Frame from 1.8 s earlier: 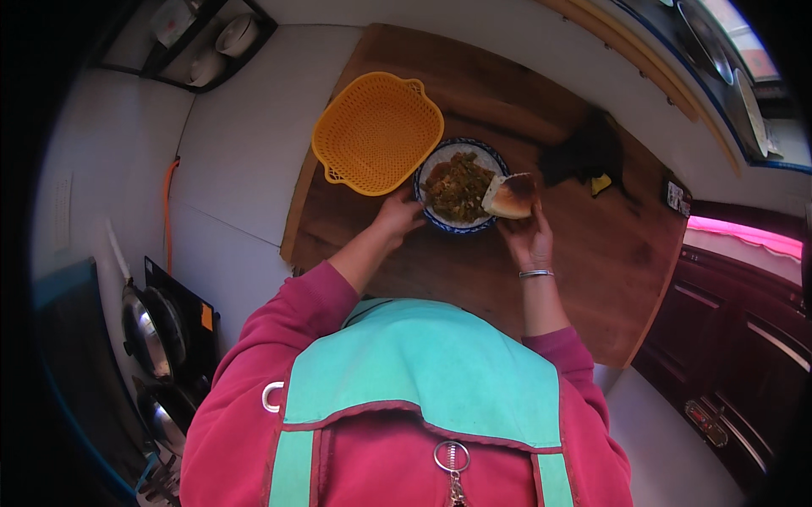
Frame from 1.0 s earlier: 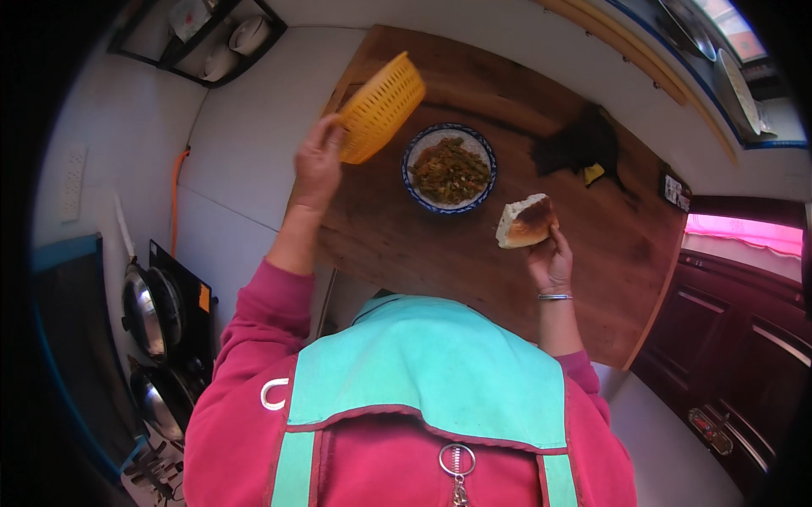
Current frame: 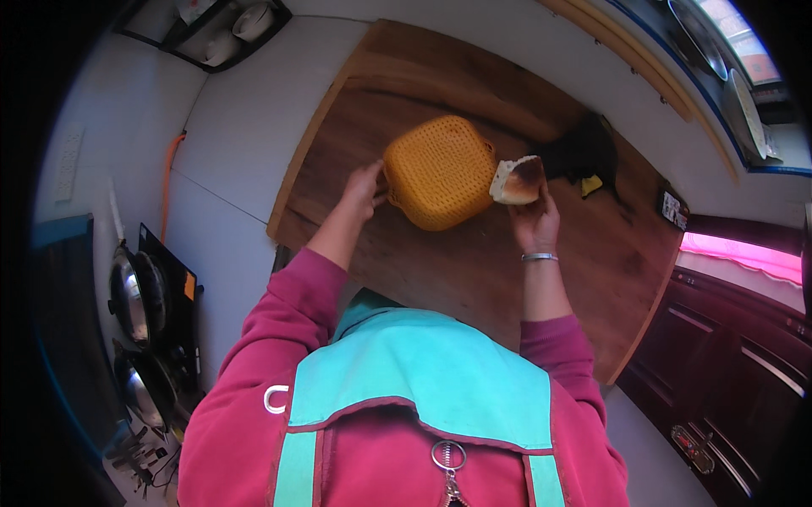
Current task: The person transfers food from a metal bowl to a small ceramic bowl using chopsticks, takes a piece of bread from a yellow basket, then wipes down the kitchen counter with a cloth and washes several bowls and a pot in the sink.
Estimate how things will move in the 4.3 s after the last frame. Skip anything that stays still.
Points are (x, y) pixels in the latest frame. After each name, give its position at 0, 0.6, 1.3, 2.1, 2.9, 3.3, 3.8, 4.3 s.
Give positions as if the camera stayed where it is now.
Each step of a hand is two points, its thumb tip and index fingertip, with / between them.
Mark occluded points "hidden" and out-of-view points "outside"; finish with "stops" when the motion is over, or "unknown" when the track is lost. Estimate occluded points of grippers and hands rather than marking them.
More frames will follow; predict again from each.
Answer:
yellow plastic basket: (439, 171) (432, 161) (295, 97) (293, 72) (293, 56) (295, 46) stops
piece of toasted bread: (518, 180) (496, 165) (325, 77) (315, 62) (300, 40) (292, 20) (288, 25) (288, 25)
left hand: (379, 161)/(382, 164) (373, 131)/(395, 144) (254, 84)/(277, 87) (264, 59)/(270, 62) (285, 94)/(269, 94) (296, 77)/(283, 81) (266, 141)/(252, 125) (236, 367)/(218, 353)
right hand: (544, 189)/(531, 175) (522, 173)/(507, 161) (359, 74)/(355, 79) (346, 65)/(341, 67) (340, 38)/(339, 40) (323, 25)/(326, 29) (276, 131)/(279, 125) (219, 361)/(214, 354)

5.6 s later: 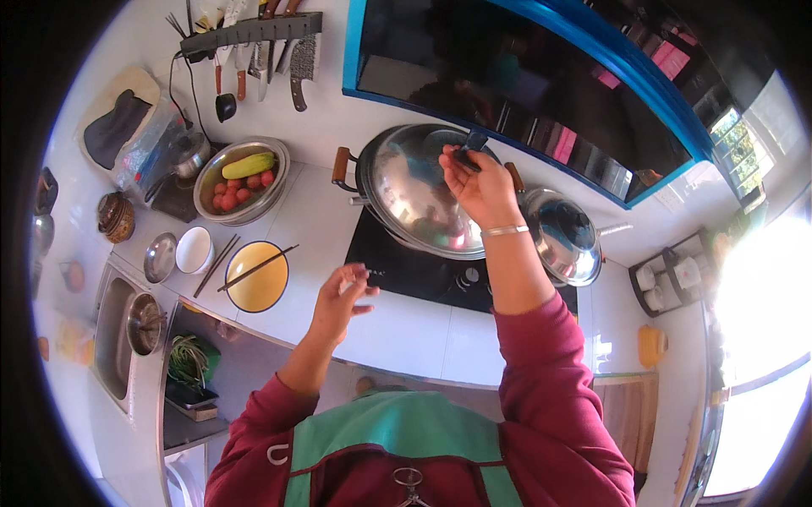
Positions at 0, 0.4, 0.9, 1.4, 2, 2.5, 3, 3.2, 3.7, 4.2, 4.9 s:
large steel wok lid: (434, 188) (575, 322) (639, 442) (625, 443) hidden hidden hidden hidden hidden hidden hidden
shallow steel dish: (160, 257) (160, 257) (160, 257) (160, 257) (160, 257) (160, 257) (160, 257) (160, 257) (173, 252) (142, 248) hidden
left hand: (361, 278)/(362, 266) (500, 341)/(503, 325) (597, 438)/(596, 432) (572, 432)/(568, 422) (329, 506)/(322, 493) outside outside outside (166, 494)/(169, 489) (146, 485)/(149, 481) unknown
right hand: (476, 154)/(457, 150) (619, 367)/(609, 356) (640, 443)/(636, 439) (611, 447)/(604, 440) (433, 448)/(421, 448) outside outside (166, 456)/(165, 457) (188, 267)/(191, 268) (154, 267)/(154, 270) unknown

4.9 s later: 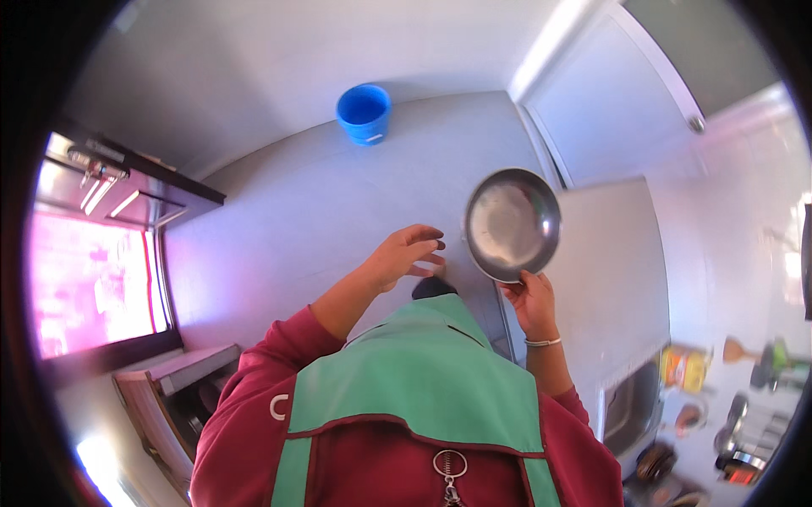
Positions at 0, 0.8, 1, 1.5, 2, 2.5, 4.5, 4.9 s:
shallow steel dish: (513, 226) (371, 100) (376, 109) (379, 125) (371, 112) (405, 59) outside (634, 488)
deep steel bowl: hidden hidden hidden hidden hidden hidden (600, 474) (618, 462)
left hand: (433, 241)/(440, 236) (332, 123)/(335, 126) (335, 124)/(338, 126) (337, 131)/(339, 133) (337, 118)/(339, 120) (358, 79)/(364, 83) (588, 463)/(582, 463) (607, 451)/(600, 450)
right hand: (527, 271)/(517, 265) (387, 103)/(389, 106) (388, 108)/(393, 108) (391, 123)/(395, 122) (384, 121)/(385, 120) (417, 88)/(418, 87) outside (608, 506)/(625, 506)

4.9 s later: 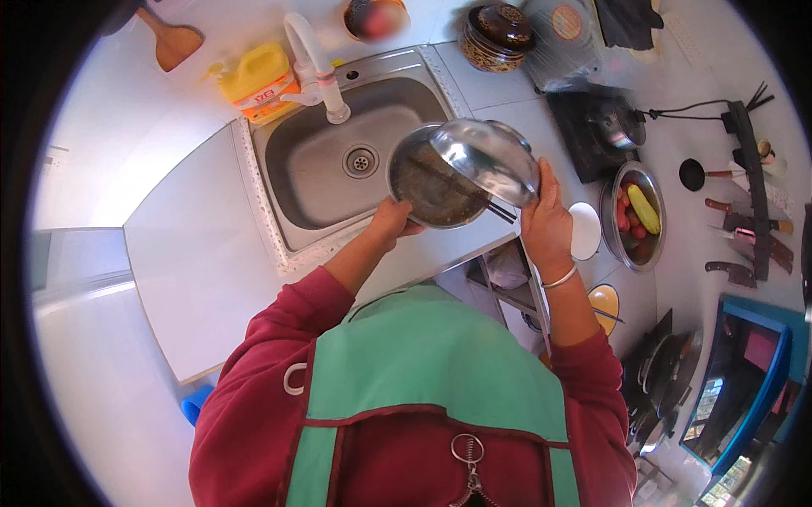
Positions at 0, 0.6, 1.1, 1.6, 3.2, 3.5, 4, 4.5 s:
shallow steel dish: (486, 161) (534, 159) (527, 152) stops
deep steel bowl: (438, 176) (373, 181) (372, 172) (348, 166) (373, 159) (364, 162) (373, 139) (373, 143)
pair of dark chopsticks: (472, 198) (399, 181) (392, 150) (426, 151) (404, 131) (477, 141) (494, 177) (508, 211)
left hand: (411, 204)/(416, 206) (351, 217)/(357, 217) (359, 211)/(352, 206) (348, 204)/(338, 202) (359, 187)/(365, 186) (340, 189)/(322, 169) (328, 155)/(331, 124) (328, 160)/(330, 127)
right hand: (533, 204)/(548, 163) (529, 186)/(521, 183) (443, 142)/(440, 143) (445, 156)/(437, 159) (409, 140)/(406, 142) (478, 164)/(475, 158) (443, 195)/(437, 176) (448, 225)/(451, 197)

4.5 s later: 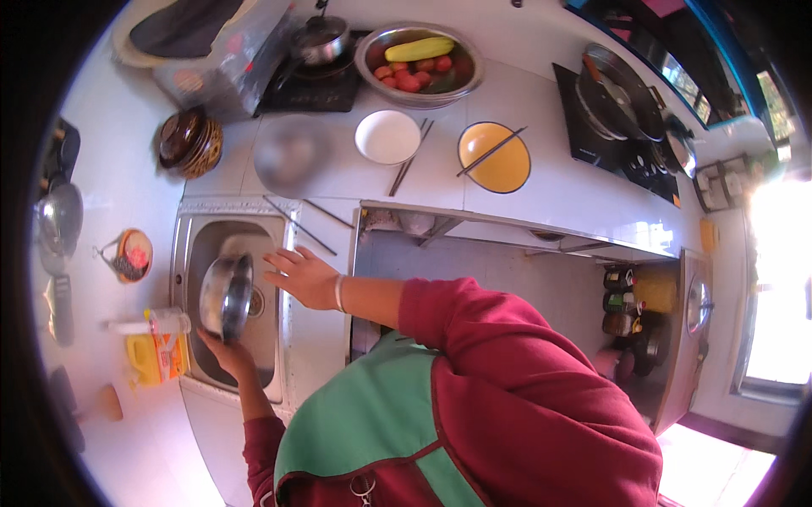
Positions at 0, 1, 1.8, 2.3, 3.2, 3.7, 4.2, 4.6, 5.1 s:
deep steel bowl: (227, 297) (662, 271) (692, 341) (688, 345) (700, 369) (699, 353) (708, 356) (708, 359) (707, 367)
black and yellow cloth: hidden (705, 350) (705, 350) (707, 349) (705, 352) (702, 355) (700, 356) (714, 365) (715, 366)
left hand: (224, 338)/(201, 325) (647, 280)/(647, 282) (689, 336)/(687, 339) (688, 342)/(685, 342) (701, 351)/(702, 351) (698, 341)/(700, 340) (704, 347)/(708, 340) (716, 340)/(712, 342) (708, 349)/(706, 352)
right hand: (294, 286)/(273, 273) (680, 327)/(681, 317) (702, 359)/(702, 357) (709, 354)/(708, 354) (709, 344)/(709, 341) (702, 363)/(701, 367) (696, 353)/(695, 348) (711, 370)/(713, 368) (715, 373)/(717, 374)

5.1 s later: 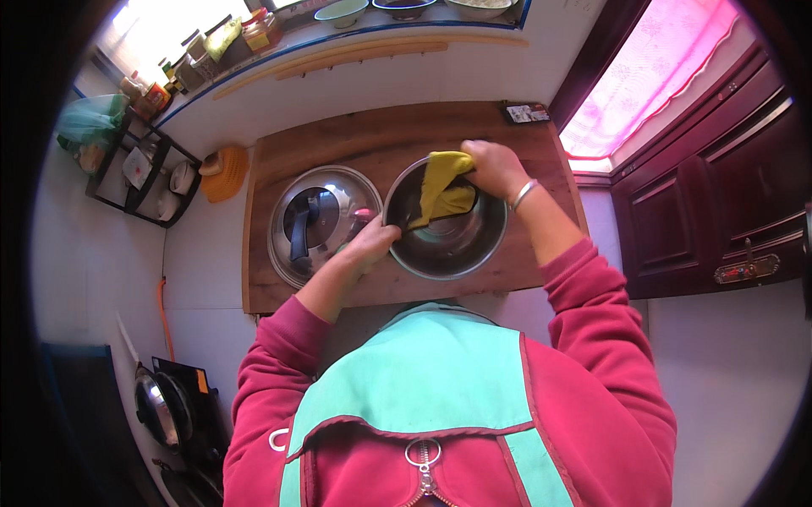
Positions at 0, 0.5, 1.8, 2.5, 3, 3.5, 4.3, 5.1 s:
deep steel bowl: (445, 218) (425, 173) (410, 175) (409, 143) (402, 186) (425, 266) (374, 254) outside
black and yellow cloth: (444, 188) (436, 221) (433, 227) (401, 179) (390, 212) (383, 237) (414, 319) outside
left hand: (399, 235)/(409, 224) (399, 213)/(402, 197) (377, 202)/(383, 203) (394, 217)/(400, 223) (371, 213)/(373, 204) (380, 235)/(383, 222) (412, 375)/(369, 377) outside
right hand: (466, 171)/(469, 161) (450, 232)/(445, 225) (431, 252)/(424, 249) (418, 198)/(416, 163) (423, 196)/(395, 194) (415, 230)/(394, 199) (397, 293)/(386, 286) outside

